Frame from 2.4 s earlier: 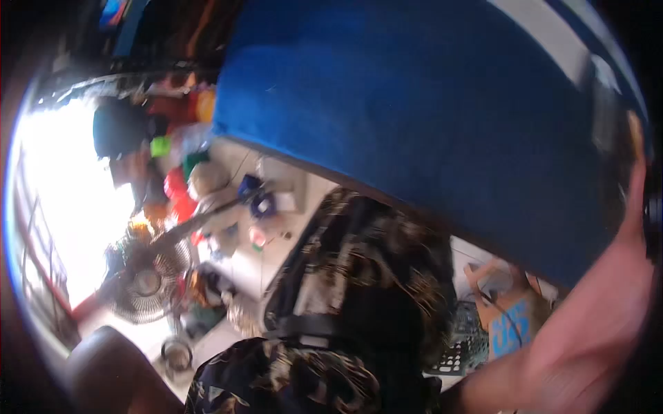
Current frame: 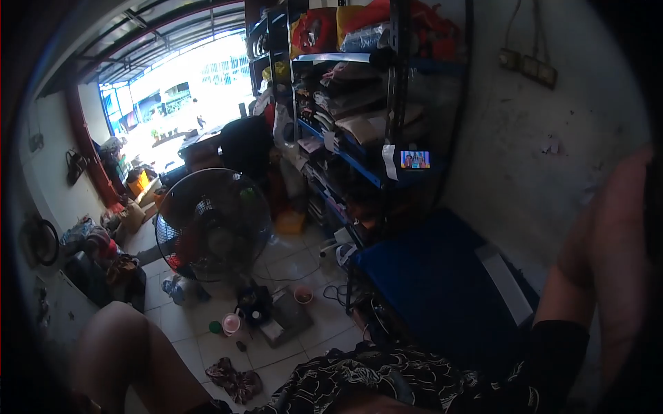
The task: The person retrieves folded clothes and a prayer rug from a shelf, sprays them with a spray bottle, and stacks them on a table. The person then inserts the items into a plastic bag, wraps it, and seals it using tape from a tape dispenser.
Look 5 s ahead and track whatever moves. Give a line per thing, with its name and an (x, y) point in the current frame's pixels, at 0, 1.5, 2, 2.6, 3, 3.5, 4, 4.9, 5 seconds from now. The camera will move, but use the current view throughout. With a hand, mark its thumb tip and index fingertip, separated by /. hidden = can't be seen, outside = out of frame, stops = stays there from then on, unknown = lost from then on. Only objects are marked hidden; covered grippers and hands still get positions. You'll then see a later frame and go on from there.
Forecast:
folded cream T-shirt: (365, 126) (365, 126) (365, 126) (367, 118) (351, 89) (317, 180) (441, 250) (447, 290) (447, 290)
white paper receipt: hidden hidden hidden hidden hidden (327, 199) (456, 274) (466, 315) (491, 278)

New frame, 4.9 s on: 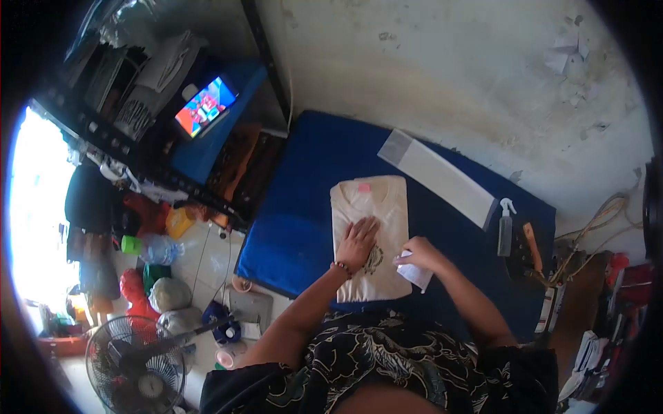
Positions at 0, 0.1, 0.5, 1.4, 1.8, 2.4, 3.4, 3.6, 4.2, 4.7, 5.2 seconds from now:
white paper receipt: (414, 272) (429, 218) (471, 100) stops
clear spray bottle: (504, 230) (504, 230) (504, 230) (500, 247) (443, 270) (438, 287) (452, 250) (450, 242) stops
grey Singapore T-shirt with folded white cloth: (145, 103) (145, 103) (145, 103) (145, 103) (145, 103) (145, 103) (145, 103) (131, 120) (107, 109) (135, 229) (282, 268)
left hand: (374, 242)/(377, 223) (371, 237)/(369, 218) (345, 207)/(332, 203) (350, 204)/(333, 191) (381, 297)/(393, 271) (383, 297)/(391, 274) (126, 222)/(109, 215) (112, 177)/(110, 156) (68, 155)/(67, 144) (135, 312)/(112, 290) (245, 325)/(238, 308)
right hand: (397, 256)/(405, 248) (426, 198)/(432, 201) (476, 85)/(479, 99) (492, 225)/(503, 219) (437, 245)/(441, 241) (431, 271)/(435, 265) (443, 223)/(452, 216) (435, 215)/(453, 207) (121, 149)/(118, 141) (142, 212)/(122, 220) (303, 274)/(272, 280)

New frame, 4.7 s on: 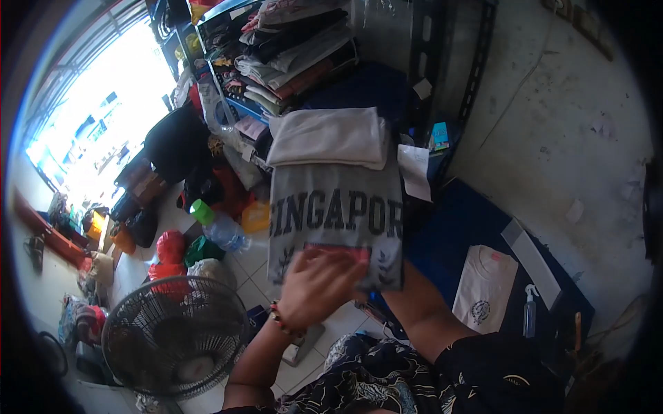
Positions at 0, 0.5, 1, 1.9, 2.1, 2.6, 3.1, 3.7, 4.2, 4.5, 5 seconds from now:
clear spray bottle: (529, 313) (529, 313) (529, 313) (525, 335) (534, 306) (521, 352) (528, 327) (530, 320) stops
grey Singapore T-shirt with folded white cloth: (335, 202) (456, 289) (482, 297) (489, 301) stops
folded blue and red garment: (363, 91) (363, 91) (363, 91) (363, 91) (363, 91) (363, 91) (363, 91) (361, 92) (319, 234) (361, 310) (502, 287)
left hand: (352, 287)/(343, 249) (448, 327)/(441, 312) (478, 299)/(474, 290) (519, 270)/(526, 269) (526, 269)/(536, 260) (495, 269)/(497, 253) (355, 156)/(359, 128) (339, 103)/(338, 90) (381, 317)/(374, 272) (351, 371)/(318, 345) (492, 304)/(486, 291)
right hand: (364, 191)/(332, 184) (493, 295)/(466, 296) (504, 312)/(503, 309) (529, 315)/(522, 314) (539, 290)/(532, 289) (522, 343)/(519, 337) (535, 307)/(543, 303) (377, 255)/(366, 228) (354, 208)/(319, 207) (405, 290)/(372, 295) (539, 283)/(521, 282)

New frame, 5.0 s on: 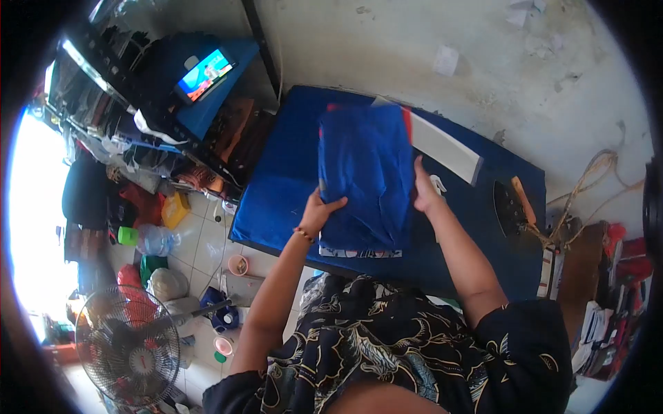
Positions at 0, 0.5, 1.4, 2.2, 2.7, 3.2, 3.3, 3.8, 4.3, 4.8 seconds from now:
clear spray bottle: (439, 189) (440, 191) (428, 214) (425, 249) (413, 226) (413, 226) (413, 226) (413, 226) (414, 227) (339, 209)
folded plain black garment: hidden hidden hidden (120, 110) (103, 100) (163, 249) (187, 247) (287, 205) (286, 205) (284, 196)
left hand: (344, 202)/(336, 189) (373, 155)/(355, 123) (191, 159)/(183, 156) (137, 137)/(140, 113) (100, 110)/(100, 103) (144, 280)/(130, 272) (163, 285)/(153, 276) (264, 215)/(251, 203) (302, 157)/(313, 152) (247, 157)/(248, 142)
right hand: (409, 156)/(390, 163) (427, 197)/(446, 185) (413, 205)/(419, 191) (424, 227)/(440, 216) (173, 193)/(177, 180) (164, 222)/(159, 237) (184, 238)/(182, 252) (417, 188)/(431, 177) (400, 209)/(403, 201) (318, 192)/(323, 184)

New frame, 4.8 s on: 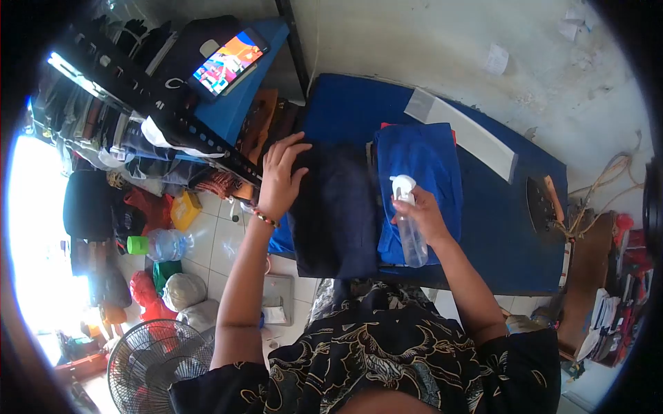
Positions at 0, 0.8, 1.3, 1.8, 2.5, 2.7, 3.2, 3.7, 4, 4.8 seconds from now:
clear spray bottle: (409, 224) (478, 226) stops
folded blue and red garment: (420, 191) (419, 193) (441, 202) (437, 196) (336, 208) (338, 209) (413, 197) (412, 205) (372, 227) (372, 227)
folded black Cardinal shirt: (181, 78) (181, 78) (181, 78) (181, 78) hidden hidden hidden hidden (159, 89) (218, 300)
left hand: (301, 168)/(305, 149) (399, 138)/(376, 146) (409, 151)/(379, 158) (398, 131)/(389, 141) (304, 156)/(290, 160) (293, 182)/(297, 193) (375, 167)/(373, 186) (148, 172)/(139, 147) (135, 134)/(139, 117) (179, 330)/(170, 317)
right hand: (393, 208)/(393, 196) (444, 234)/(457, 215) (469, 243)/(460, 238) (466, 245)/(467, 229) (379, 235)/(386, 225) (386, 197)/(372, 207) (451, 192)/(431, 198) (465, 176)/(468, 166) (239, 266)/(229, 249) (224, 255)/(207, 262)

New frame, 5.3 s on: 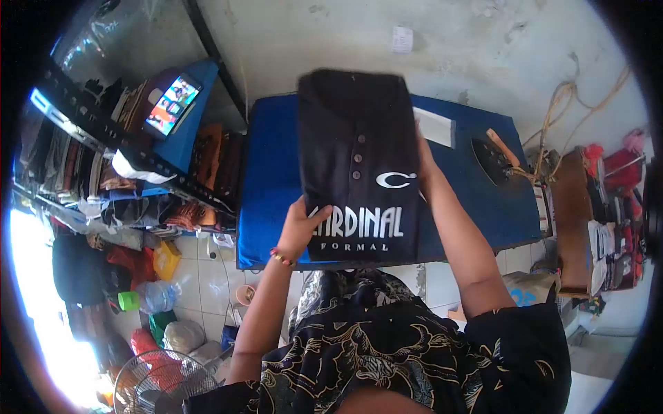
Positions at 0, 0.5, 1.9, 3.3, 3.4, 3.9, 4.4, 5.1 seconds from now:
clear spray bottle: (432, 195) (432, 195) (431, 215) (430, 198) (430, 198) (430, 198) (430, 198) hidden
folded black Cardinal shirt: (358, 168) (361, 183) (366, 178) (366, 178) (366, 178) (366, 178) hidden hidden
folded brown prayer rug: (126, 114) (126, 114) (126, 114) (124, 229) (145, 260) (286, 218) (372, 177) (368, 172)
left hand: (331, 211)/(328, 200) (335, 198)/(321, 191) (205, 189)/(188, 188) (116, 295)/(101, 278) (151, 325)/(134, 307) (251, 315)/(240, 284) (345, 209)/(319, 192) (319, 135)/(314, 125)
right hand: (416, 124)/(386, 131) (400, 162)/(398, 171) (427, 213)/(419, 200) (138, 228)/(131, 233) (147, 249)/(140, 257) (307, 221)/(284, 234) (413, 153)/(403, 162) (400, 145)/(408, 142)

